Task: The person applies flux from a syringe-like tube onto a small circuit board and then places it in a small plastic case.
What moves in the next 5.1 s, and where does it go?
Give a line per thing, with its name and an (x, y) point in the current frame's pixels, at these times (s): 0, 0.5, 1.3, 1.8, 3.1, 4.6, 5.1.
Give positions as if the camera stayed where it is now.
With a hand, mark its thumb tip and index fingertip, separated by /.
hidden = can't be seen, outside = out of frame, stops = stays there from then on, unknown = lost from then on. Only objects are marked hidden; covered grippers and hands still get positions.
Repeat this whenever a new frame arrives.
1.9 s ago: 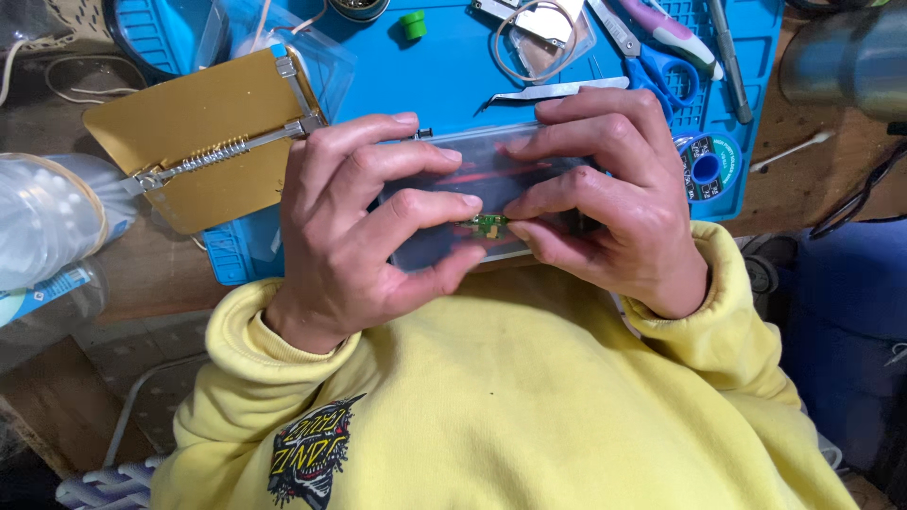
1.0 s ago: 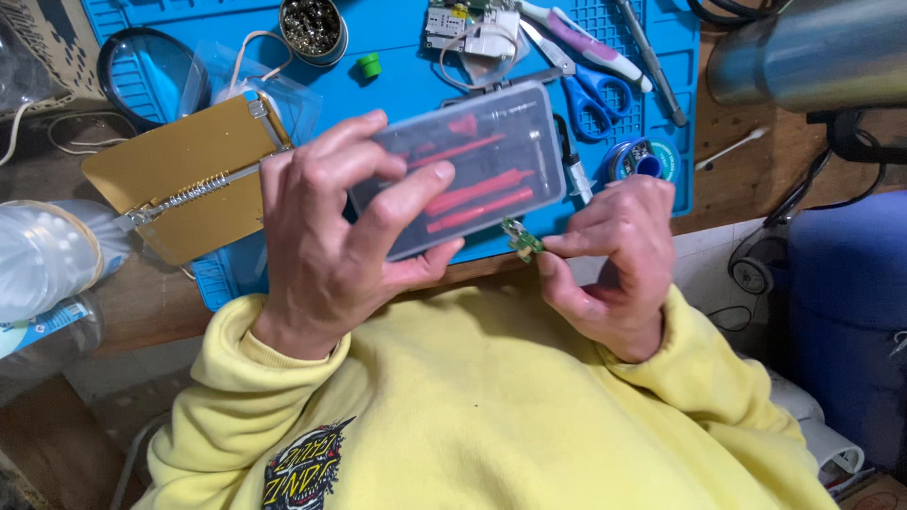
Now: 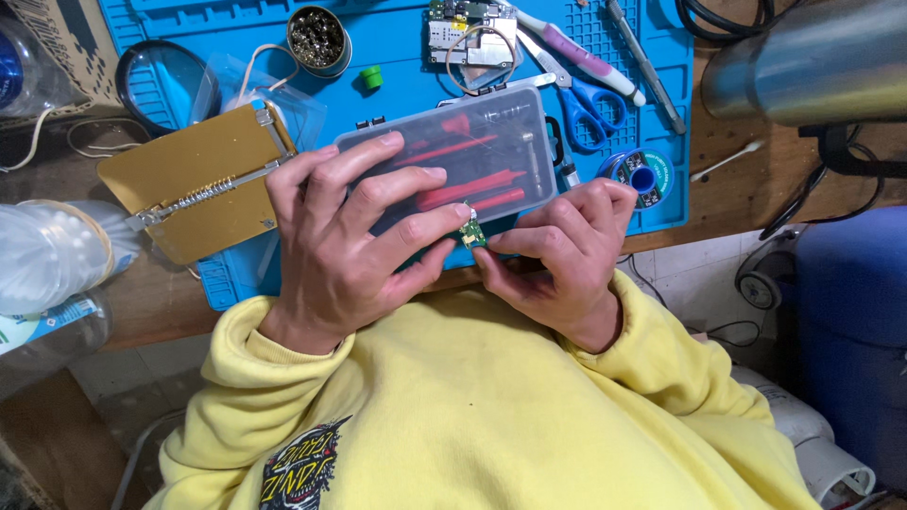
blue solder wire spool: (639, 180) (639, 180) (644, 180) (529, 170) (478, 173) stops
left hand: (458, 221)/(466, 213) (475, 240)/(459, 205) (472, 229)/(460, 199) (467, 231)/(454, 206) (466, 232)/(445, 224) (435, 214)/(441, 210) (441, 221)/(429, 197)
right hand: (472, 245)/(497, 243) (469, 245)/(490, 241) (604, 200)/(653, 148) (513, 243)/(537, 153) (484, 223)/(483, 160) (491, 214)/(493, 123) (498, 220)/(505, 104)

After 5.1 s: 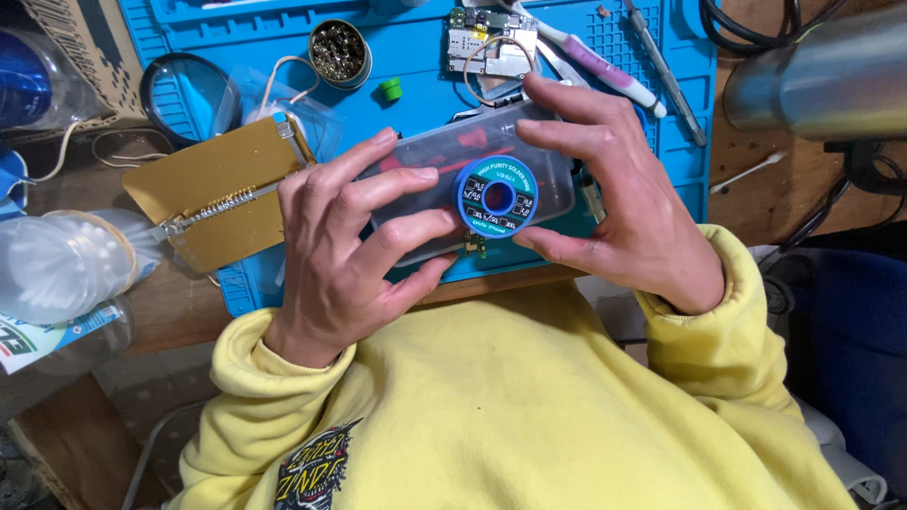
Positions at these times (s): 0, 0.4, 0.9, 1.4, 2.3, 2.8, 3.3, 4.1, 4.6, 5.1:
small green circuit board: (475, 244) (475, 244) (475, 244) (475, 244) (475, 244) (485, 269) (490, 321) (486, 323) (484, 300) (482, 295)
clear plastic tool case: (468, 181) (466, 184) (465, 179) (473, 182) (466, 180) (487, 211) (493, 276) (491, 280) (484, 245) (482, 240)
blue solder wire spool: (496, 197) (497, 195) (495, 193) (501, 198) (498, 196) (517, 224) (522, 288) (520, 294) (512, 263) (508, 254)
left hand: (459, 238)/(448, 216) (447, 233)/(425, 175) (429, 216)/(412, 180) (426, 227)/(415, 173) (430, 237)/(408, 165) (461, 262)/(410, 200) (471, 321)/(432, 279) (480, 323)/(451, 296) (462, 287)/(456, 275) (461, 286)/(451, 261)
right hand: (516, 238)/(527, 125) (515, 224)/(528, 99) (517, 213)/(516, 88) (521, 218)/(526, 96) (513, 227)/(527, 91) (535, 274)/(573, 136) (540, 338)/(572, 222) (543, 344)/(573, 241) (521, 304)/(573, 212) (521, 300)/(568, 201)

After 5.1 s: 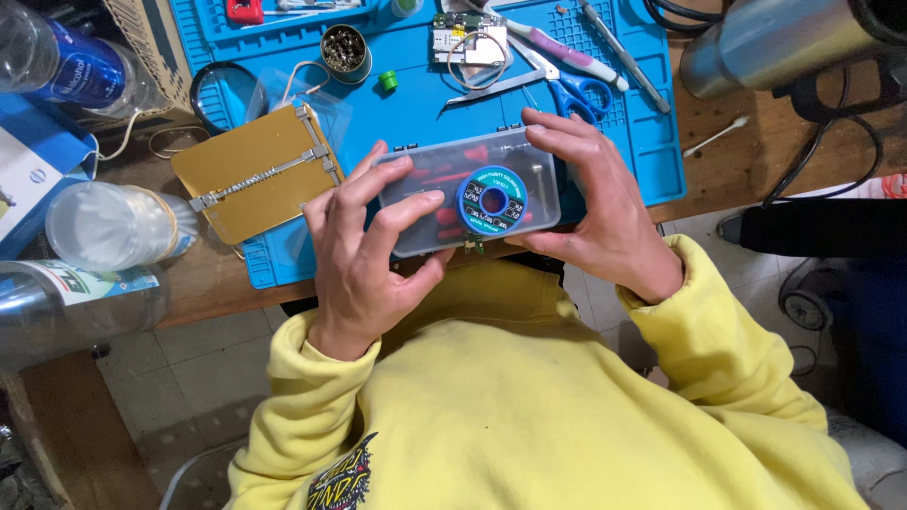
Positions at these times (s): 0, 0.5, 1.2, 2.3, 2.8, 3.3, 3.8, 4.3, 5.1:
small green circuit board: (473, 245) (471, 241) (487, 226) (484, 254) (495, 293) (483, 311) (482, 312) (482, 312) (486, 326)
blue solder wire spool: (492, 201) (491, 195) (486, 175) stops
left hand: (452, 233)/(437, 197) (458, 234)/(450, 233) (467, 221)/(476, 239) (462, 251)/(477, 271) (470, 288)/(480, 295) (472, 305)/(476, 313) (481, 304)/(481, 313) (476, 306)/(483, 314) (483, 316)/(485, 328)
right hand: (506, 240)/(532, 134) (507, 238)/(530, 135) (499, 223)/(536, 139) (495, 273)/(510, 245) (500, 295)/(508, 291) (500, 304)/(503, 308) (497, 299)/(504, 309) (495, 303)/(504, 311) (508, 325)/(509, 314)

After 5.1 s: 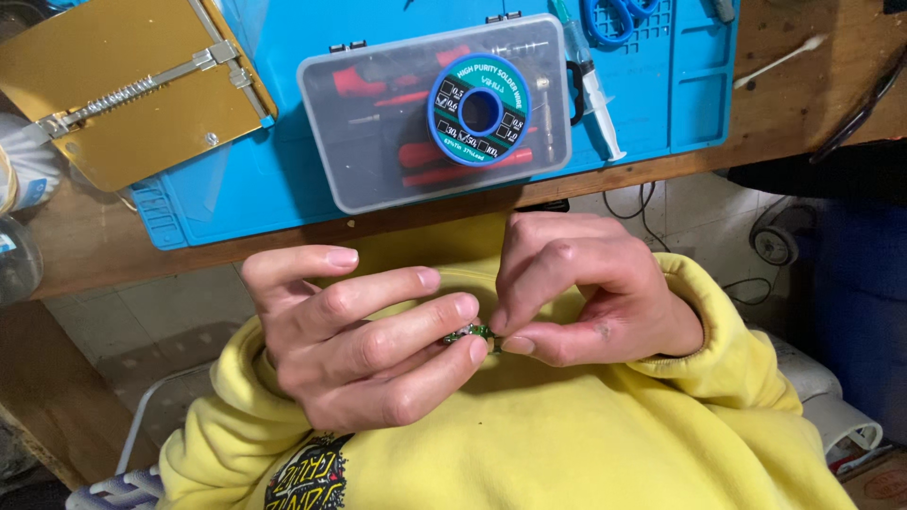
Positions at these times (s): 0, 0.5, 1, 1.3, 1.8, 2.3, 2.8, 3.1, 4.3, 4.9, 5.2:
small green circuit board: (472, 334) (477, 335) (483, 351) (481, 352) (484, 355) (489, 351) (490, 350) (487, 348) (487, 313) (491, 250) (485, 232)
left hand: (469, 332)/(471, 347) (461, 332)/(475, 351) (467, 353)/(476, 367) (462, 354)/(476, 371) (465, 357)/(478, 370) (460, 358)/(477, 366) (460, 353)/(483, 364) (461, 357)/(480, 362) (476, 314)/(470, 319) (426, 247)/(425, 257) (422, 194)/(385, 127)
right hand: (503, 342)/(505, 325) (519, 340)/(513, 337) (523, 368)/(511, 362) (526, 369)/(510, 365) (523, 361)/(511, 356) (528, 363)/(523, 350) (529, 353)/(509, 351) (523, 355)/(508, 348) (515, 321)/(520, 326) (506, 268)/(515, 273) (500, 250)/(511, 261)

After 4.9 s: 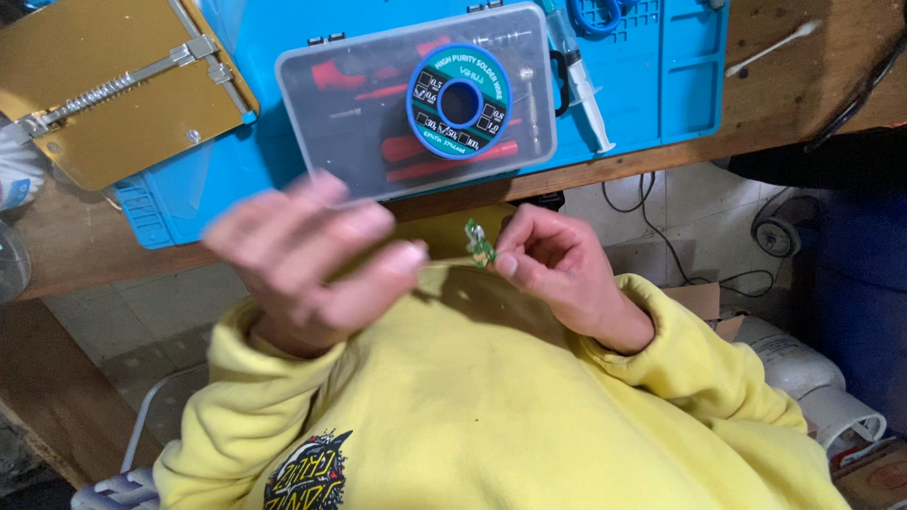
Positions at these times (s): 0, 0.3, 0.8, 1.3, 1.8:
small green circuit board: (479, 244) (473, 226) (471, 217) stops
clear plastic tool case: (417, 105) (422, 106) (422, 118) (413, 139) (414, 137)
blue solder wire spool: (458, 101) (458, 101) (467, 102) (459, 123) (459, 130)
left hand: (410, 241)/(407, 251) (407, 188)/(365, 120) (408, 211)/(369, 144) (394, 231)/(358, 167) (394, 211)/(362, 169)
right hand: (494, 262)/(504, 267) (488, 243)/(501, 254) (487, 235)/(491, 247) (479, 232)/(483, 244) (477, 231)/(472, 240)

